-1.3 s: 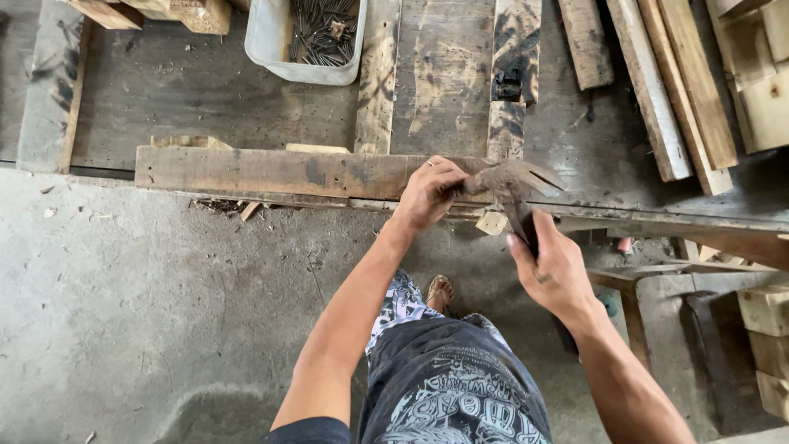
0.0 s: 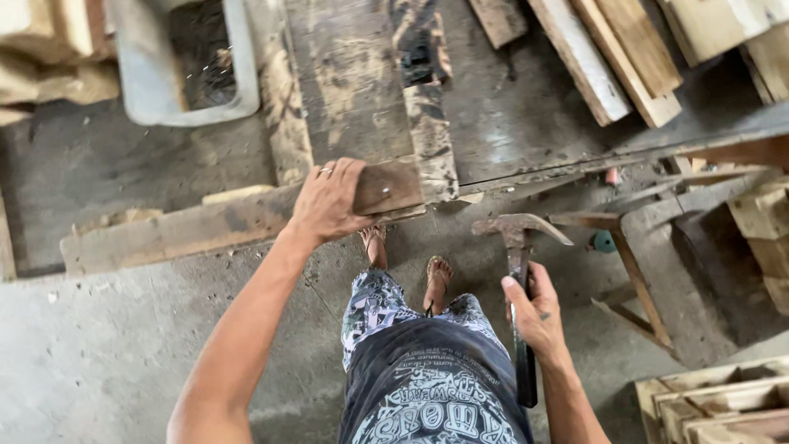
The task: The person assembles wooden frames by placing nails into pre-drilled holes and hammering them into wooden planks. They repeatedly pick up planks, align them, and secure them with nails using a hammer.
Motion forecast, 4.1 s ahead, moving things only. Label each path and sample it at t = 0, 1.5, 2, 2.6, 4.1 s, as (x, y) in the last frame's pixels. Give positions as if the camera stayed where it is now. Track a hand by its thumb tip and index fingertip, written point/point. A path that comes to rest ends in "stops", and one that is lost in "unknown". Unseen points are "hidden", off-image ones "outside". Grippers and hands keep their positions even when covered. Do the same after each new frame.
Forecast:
rusty claw hammer with black handle: (519, 271) (536, 240) (484, 206) (489, 203) (492, 198)
long weathered wooden plank: (244, 221) (231, 219) (220, 221) (204, 223) (198, 224)
left hand: (372, 224)/(361, 164) (373, 223)/(366, 163) (377, 222)/(371, 161) (388, 218)/(377, 150) (388, 214)/(375, 154)
right hand: (507, 280)/(511, 266) (524, 265)/(534, 245) (478, 229)/(489, 204) (480, 225)/(493, 198) (488, 238)/(509, 216)

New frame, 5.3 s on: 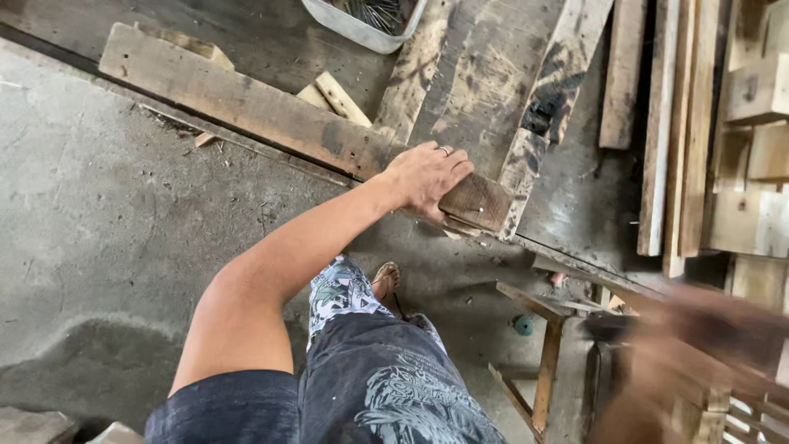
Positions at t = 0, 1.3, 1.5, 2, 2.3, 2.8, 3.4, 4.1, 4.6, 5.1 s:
rusty claw hammer with black handle: (721, 335) (685, 323) (526, 256) (529, 291) (539, 304) (529, 241) (493, 207) (489, 187) (455, 104) outside
long weathered wooden plank: (308, 131) (308, 135) (312, 134) (305, 113) stops
handful of metal nails: hidden hidden hidden hidden hidden hidden outside outside (219, 91) (112, 89)
left hand: (440, 221)/(465, 164) (437, 219)/(463, 166) (436, 224)/(467, 170) (398, 228)/(427, 152) (299, 182)/(287, 100) (276, 80)/(271, 63) (361, 7)/(366, 15) outside (232, 89)/(241, 88) (121, 81)/(129, 74)
right hand: (644, 304)/(669, 292) (670, 301)/(684, 312) (516, 274)/(534, 279) (504, 300)/(518, 299) (505, 305)/(519, 305) (493, 241)/(507, 250) (467, 212)/(489, 225) (460, 195)/(484, 197) unknown

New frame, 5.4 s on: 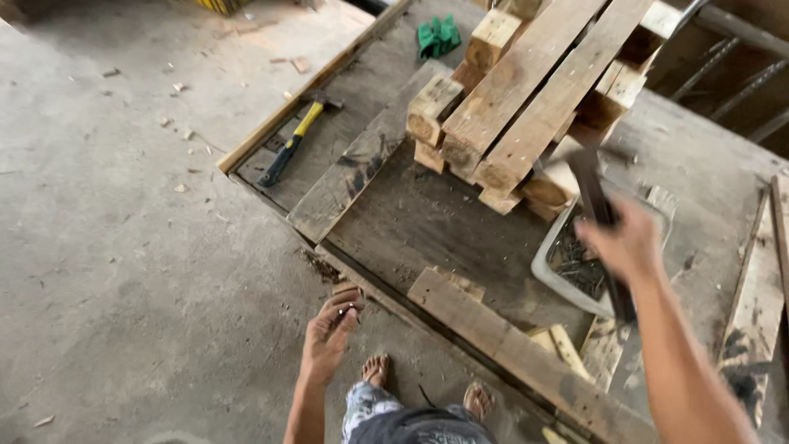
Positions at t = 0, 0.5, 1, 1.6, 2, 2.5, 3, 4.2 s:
rusty claw hammer with black handle: (599, 216) (508, 182) stops
long weathered wooden plank: (536, 368) (536, 368) (535, 370) (518, 372) (511, 370) (508, 364) stops
pale wooden block: (461, 285) (461, 285) (430, 326) (417, 305) (425, 298) stops
handful of metal nails: (346, 312) (381, 314) hidden hidden hidden hidden hidden hidden
left hand: (353, 314)/(359, 303) (392, 329)/(392, 310) (418, 329)/(440, 286) (419, 334)/(437, 286) (427, 331)/(445, 284) (430, 332)/(449, 282) (430, 335)/(448, 284) (429, 340)/(447, 285)
right hand: (584, 231)/(599, 201) (468, 368)/(484, 285) (485, 367)/(500, 309) (451, 356)/(468, 302) (458, 351)/(474, 301) (466, 351)/(481, 303) stops

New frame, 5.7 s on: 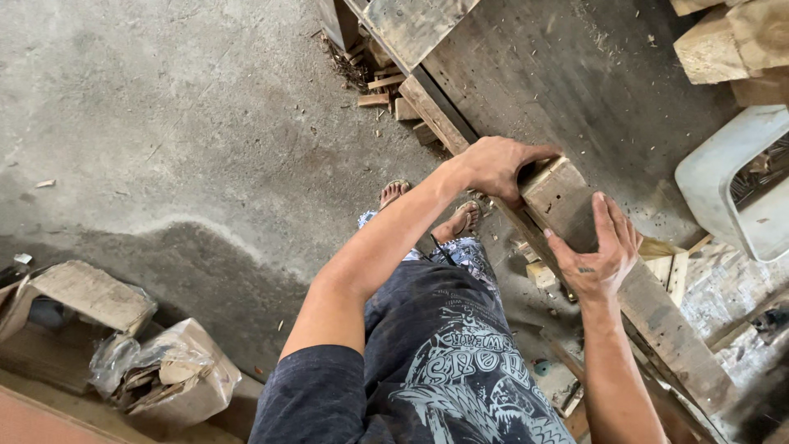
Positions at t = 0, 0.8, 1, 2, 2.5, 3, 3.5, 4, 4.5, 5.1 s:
rusty claw hammer with black handle: outside outside outside outside outside outside outside outside outside (713, 366)
long weathered wooden plank: (635, 286) (696, 324) (712, 332) (604, 235) (713, 354) (722, 351) (716, 381) stops
pale wooden block: (538, 173) (524, 164) (521, 160) hidden hidden hidden hidden hidden hidden hidden
handful of metal nails: hidden (503, 176) (498, 169) (461, 171) (504, 170) (514, 159) (518, 157) (526, 164) (534, 180) (545, 185)
left hand: (517, 208)/(559, 152) (527, 197)/(519, 160) (522, 190)/(509, 158) (464, 140)/(464, 137) (520, 161)/(513, 152) (517, 157)/(520, 145) (527, 150)/(525, 144) (538, 153)/(535, 148) (543, 168)/(542, 162) (553, 179)/(552, 174)
right hand: (551, 232)/(598, 196) (529, 237)/(579, 195) (533, 234)/(570, 207) (528, 176)/(538, 148) (547, 206)/(553, 172) (546, 204)/(553, 170) (702, 87)/(742, 35) outside (653, 208)/(656, 186) (624, 257)/(639, 246)

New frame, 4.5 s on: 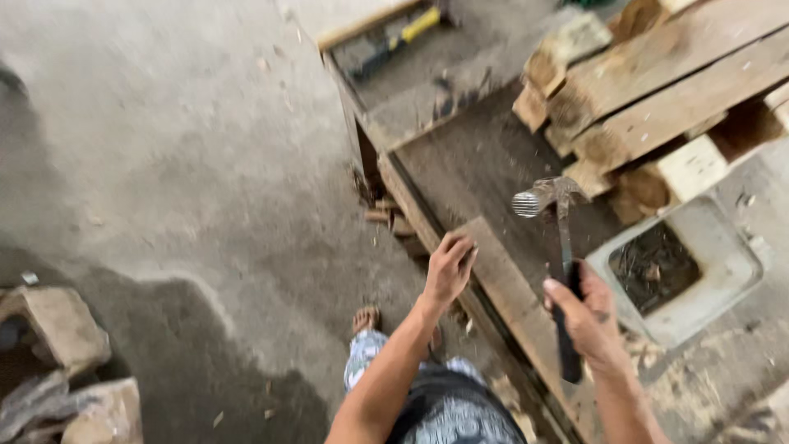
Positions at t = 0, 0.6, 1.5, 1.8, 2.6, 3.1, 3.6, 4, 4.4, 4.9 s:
rusty claw hammer with black handle: (566, 259) (505, 281) (509, 308) (506, 305) (617, 350) (618, 380) (621, 370) (506, 302) (472, 288) (485, 298)
long weathered wooden plank: (536, 327) (536, 327) (553, 364) (544, 355) (545, 352) (549, 358) (556, 359) (578, 389) (573, 372) (583, 386)
left hand: (476, 247)/(473, 239) (484, 256)/(481, 249) (497, 280)/(474, 243) (495, 278)/(446, 233) (492, 283)/(454, 241) (493, 283)/(455, 240) (494, 282)/(457, 238) (497, 282)/(458, 238) stops
right hand: (556, 281)/(560, 267) (533, 318)/(548, 314) (523, 339)/(542, 337) (524, 341)/(544, 339) (587, 376)/(598, 366) (571, 375)/(573, 377) (634, 374)/(656, 390) (519, 333)/(532, 333) (506, 325)/(531, 319) (515, 331)/(536, 327)

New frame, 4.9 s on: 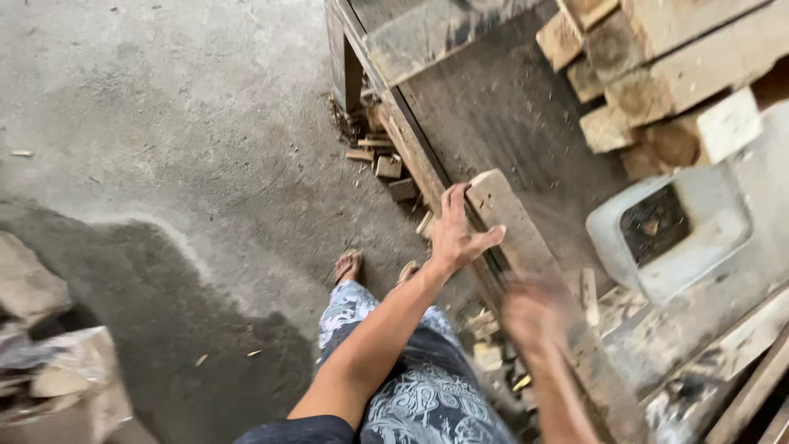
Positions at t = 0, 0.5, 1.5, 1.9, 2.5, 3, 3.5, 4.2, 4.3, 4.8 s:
rusty claw hammer with black handle: (536, 271) (556, 297) (587, 420) outside outside outside outside outside outside outside
long weathered wooden plank: (574, 331) (576, 335) (534, 302) (535, 308) (554, 337) (621, 392) stops
handful of metal nails: hidden hidden hidden hidden hidden (531, 338) (594, 406) (596, 413) (597, 413) (585, 409)
left hand: (503, 227)/(465, 179) (502, 229)/(464, 182) (404, 233)/(398, 222) (449, 169)/(436, 159) (450, 163)/(428, 171) (526, 348)/(536, 332) (596, 415)/(611, 406) (600, 419)/(608, 415) (599, 419)/(608, 416) (582, 411)/(598, 415)
right hand: (522, 284)/(541, 279) (535, 280)/(549, 277) (560, 408)/(562, 415) outside outside outside outside outside outside outside

